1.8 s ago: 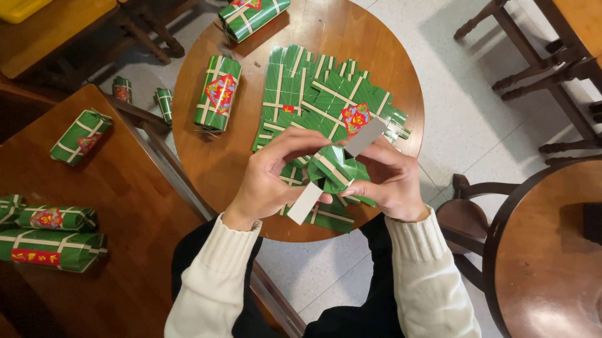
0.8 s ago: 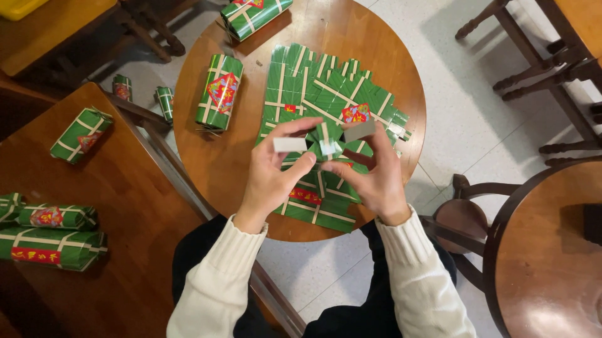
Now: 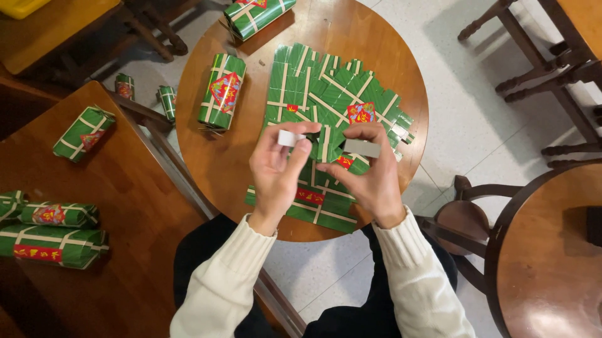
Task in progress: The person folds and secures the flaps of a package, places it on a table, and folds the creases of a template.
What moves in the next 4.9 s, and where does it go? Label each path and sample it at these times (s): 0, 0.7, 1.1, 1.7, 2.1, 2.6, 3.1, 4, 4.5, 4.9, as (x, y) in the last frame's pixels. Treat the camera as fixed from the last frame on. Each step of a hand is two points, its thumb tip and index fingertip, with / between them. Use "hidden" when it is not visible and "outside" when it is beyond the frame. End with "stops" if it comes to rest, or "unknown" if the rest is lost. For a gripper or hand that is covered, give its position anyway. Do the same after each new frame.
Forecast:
green cylindrical paper package: (326, 145) (324, 147) (324, 147) (326, 145) (319, 152) (321, 155) (321, 154) (346, 135) (333, 133) (336, 136)
left hand: (310, 144)/(305, 127) (321, 148)/(312, 125) (310, 140)/(314, 126) (313, 143)/(309, 120) (326, 186)/(325, 110) (331, 184)/(336, 138) (333, 180)/(335, 131) (323, 148)/(321, 124) (326, 142)/(332, 135) (327, 148)/(335, 147)
right hand: (320, 166)/(351, 136) (337, 153)/(336, 138) (337, 149)/(339, 140) (341, 146)/(356, 129) (335, 152)/(344, 132) (342, 143)/(363, 107) (343, 150)/(357, 119) (370, 147)/(398, 135) (344, 139)/(347, 127) (351, 135)/(351, 127)

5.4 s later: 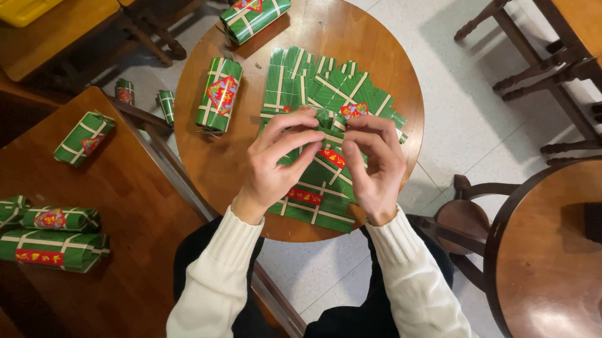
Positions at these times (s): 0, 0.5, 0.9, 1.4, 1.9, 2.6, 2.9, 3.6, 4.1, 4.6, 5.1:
green cylindrical paper package: (329, 130) (320, 127) (316, 120) (317, 117) (316, 121) (319, 124) (322, 125) stops
left hand: (318, 143)/(325, 135) (323, 134)/(316, 132) (307, 138)/(306, 143) (311, 142)/(307, 144) (313, 152)/(312, 157) (311, 152)/(311, 156) (318, 154)/(312, 159) (331, 155)/(329, 144) (330, 153)/(336, 145) (330, 158)/(331, 145) (329, 158)/(334, 148)
right hand: (348, 139)/(344, 137) (326, 145)/(331, 143) (322, 146)/(324, 146) (329, 144)/(330, 145) (330, 145)/(330, 149) (331, 145)/(333, 148) (337, 143)/(339, 146) (341, 143)/(342, 148) (347, 139)/(347, 147) stops

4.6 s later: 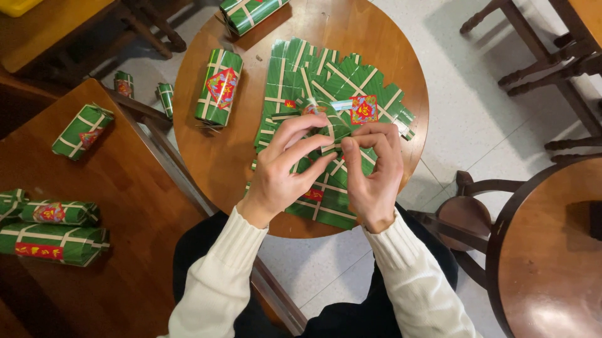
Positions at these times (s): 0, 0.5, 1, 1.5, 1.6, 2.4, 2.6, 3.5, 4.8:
green cylindrical paper package: (326, 122) (327, 123) (326, 122) (313, 103) (313, 95) (357, 118) (330, 132) (322, 143) (327, 132)
left hand: (333, 155)/(335, 141) (332, 155)/(338, 144) (332, 153)/(336, 142) (289, 119)/(277, 106) (271, 105)/(266, 96) (296, 130)/(285, 98) (306, 127)/(299, 101) (316, 159)/(319, 119) (329, 152)/(325, 107)
right hand: (351, 136)/(349, 145) (351, 135)/(349, 145) (347, 134)/(349, 140) (372, 127)/(372, 110) (380, 124)/(375, 115) (335, 141)/(361, 107) (314, 152)/(337, 115) (324, 167)/(326, 114) (323, 159)/(340, 109)

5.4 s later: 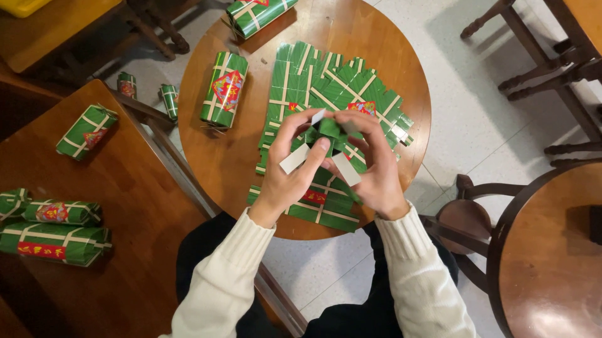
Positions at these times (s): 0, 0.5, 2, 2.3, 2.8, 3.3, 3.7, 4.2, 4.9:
green cylindrical paper package: (326, 135) (325, 139) (333, 139) (341, 144) (336, 144) (335, 144) (334, 144) (335, 146) (326, 150)
left hand: (323, 142)/(321, 112) (329, 137)/(325, 110) (336, 151)/(334, 132) (343, 158)/(343, 141) (335, 157)/(336, 143) (330, 155)/(334, 142) (330, 155)/(332, 141) (330, 155)/(333, 139) (327, 159)/(329, 138)
right hand: (318, 161)/(339, 117) (328, 168)/(339, 124) (349, 146)/(348, 139) (349, 142)/(357, 110) (346, 145)/(348, 127) (345, 148)/(347, 130) (345, 149)/(347, 131) (341, 155)/(344, 135) (337, 158)/(340, 140)

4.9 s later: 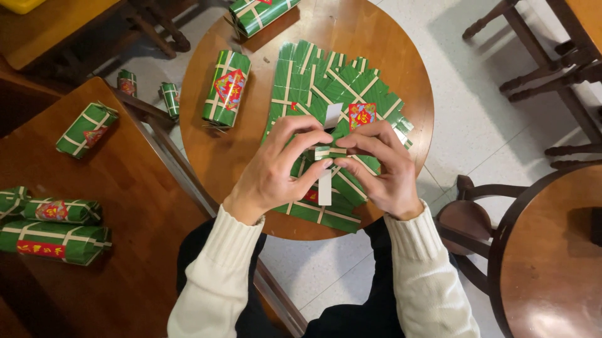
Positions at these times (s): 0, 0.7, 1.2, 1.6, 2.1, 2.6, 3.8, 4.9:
green cylindrical paper package: (327, 150) (325, 151) (328, 152) (317, 124) (337, 128) (339, 130) (341, 142) (324, 121)
left hand: (327, 159)/(330, 138) (325, 160)/(324, 144) (330, 162)/(329, 148) (322, 136)/(313, 121) (342, 151)/(314, 104) (341, 152)/(335, 124) (344, 156)/(343, 138) (345, 154)/(345, 152)
right hand: (338, 158)/(341, 140) (335, 158)/(340, 141) (338, 158)/(338, 142) (331, 154)/(339, 130) (357, 135)/(363, 115) (354, 137)/(358, 125) (364, 136)/(354, 136) (356, 134)/(358, 137)

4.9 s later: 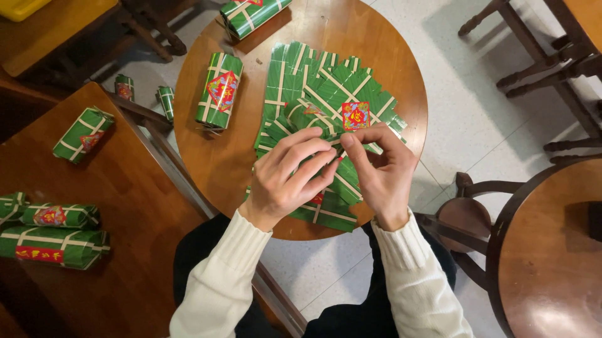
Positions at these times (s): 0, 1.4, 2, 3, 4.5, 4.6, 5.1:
green cylindrical paper package: (314, 122) (315, 125) (313, 108) (321, 111) (195, 80) stops
flat green printed box template: (345, 115) (345, 115) (345, 115) (345, 115) (345, 115) (334, 142) (319, 142)
left hand: (335, 154)/(335, 153) (330, 155)/(328, 146) (255, 115)/(254, 105) (269, 112)/(271, 101) (173, 99)/(156, 74) (179, 93)/(159, 75) (307, 123)/(258, 76)
right hand: (347, 134)/(350, 137) (337, 145)/(341, 147) (372, 127)/(364, 108) (381, 119)/(375, 105) (347, 155)/(392, 107) (350, 155)/(394, 107) (378, 117)/(402, 89)

